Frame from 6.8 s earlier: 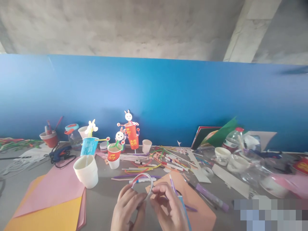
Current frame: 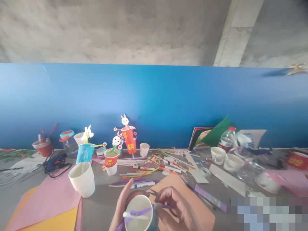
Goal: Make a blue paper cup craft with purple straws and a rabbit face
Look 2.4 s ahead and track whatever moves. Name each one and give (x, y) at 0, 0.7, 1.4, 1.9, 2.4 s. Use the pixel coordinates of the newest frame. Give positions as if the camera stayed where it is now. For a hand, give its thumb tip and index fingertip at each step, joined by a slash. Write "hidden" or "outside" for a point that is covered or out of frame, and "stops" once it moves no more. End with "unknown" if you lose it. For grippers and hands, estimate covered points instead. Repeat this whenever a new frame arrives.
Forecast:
blue paper cup with purple straws: (141, 215) (140, 206) (149, 183) (154, 178) (155, 176)
left hand: (134, 206)/(132, 179) (129, 224)/(130, 170) (140, 197)/(142, 191) (152, 203)/(155, 191) (152, 205)/(154, 190)
right hand: (155, 204)/(159, 207) (150, 212)/(156, 210) (158, 189)/(159, 197) (157, 190)/(157, 197) (158, 190)/(157, 195)

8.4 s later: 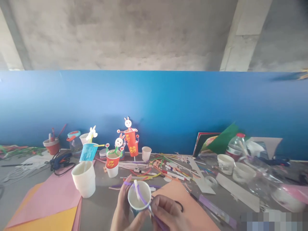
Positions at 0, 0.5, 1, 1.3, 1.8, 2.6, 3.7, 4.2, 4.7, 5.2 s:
blue paper cup with purple straws: (140, 200) (140, 202) (139, 206) (137, 205) (135, 207) (135, 210) (136, 212) stops
left hand: (144, 203)/(129, 179) (138, 203)/(136, 177) unknown
right hand: (153, 202)/(152, 212) (150, 201)/(149, 205) (152, 204)/(152, 210) (149, 204)/(152, 214) (148, 203)/(153, 214) (154, 206)/(151, 210) (154, 206)/(151, 213) (151, 206)/(149, 213) (148, 204)/(149, 213) (148, 207)/(150, 214)

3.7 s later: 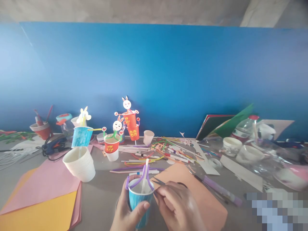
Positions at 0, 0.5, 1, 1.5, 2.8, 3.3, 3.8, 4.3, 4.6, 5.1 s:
left hand: (146, 198)/(139, 178) (146, 198)/(139, 178) (146, 200)/(140, 179) (144, 201)/(140, 179) (146, 198)/(138, 178) (148, 197)/(140, 179) (146, 196)/(139, 178) (147, 197)/(139, 179) (148, 198)/(139, 179) (143, 205)/(139, 179)
right hand: (162, 193)/(159, 201) (158, 193)/(156, 200) (154, 192)/(156, 200) (154, 195)/(157, 201) (158, 194)/(157, 198) (162, 193)/(158, 200) (161, 193)/(158, 200) (162, 193)/(158, 199) (164, 193)/(160, 201) (161, 191)/(165, 199)

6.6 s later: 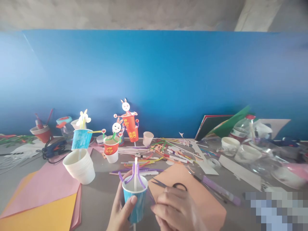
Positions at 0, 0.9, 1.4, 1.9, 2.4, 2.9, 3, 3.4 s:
blue paper cup with purple straws: (135, 198) (137, 200) (146, 211) stops
left hand: (133, 192)/(131, 172) (133, 194)/(134, 174) (142, 211)/(148, 179) (143, 209)/(148, 178) (144, 212)/(148, 179) (146, 211)/(150, 181) (145, 210)/(149, 180) (145, 216)/(148, 180)
right hand: (160, 209)/(153, 214) (158, 197)/(161, 207) (155, 208)/(158, 210) (153, 205)/(157, 210) (153, 205)/(155, 208) (151, 207)/(152, 211) (151, 202)/(153, 207) unknown

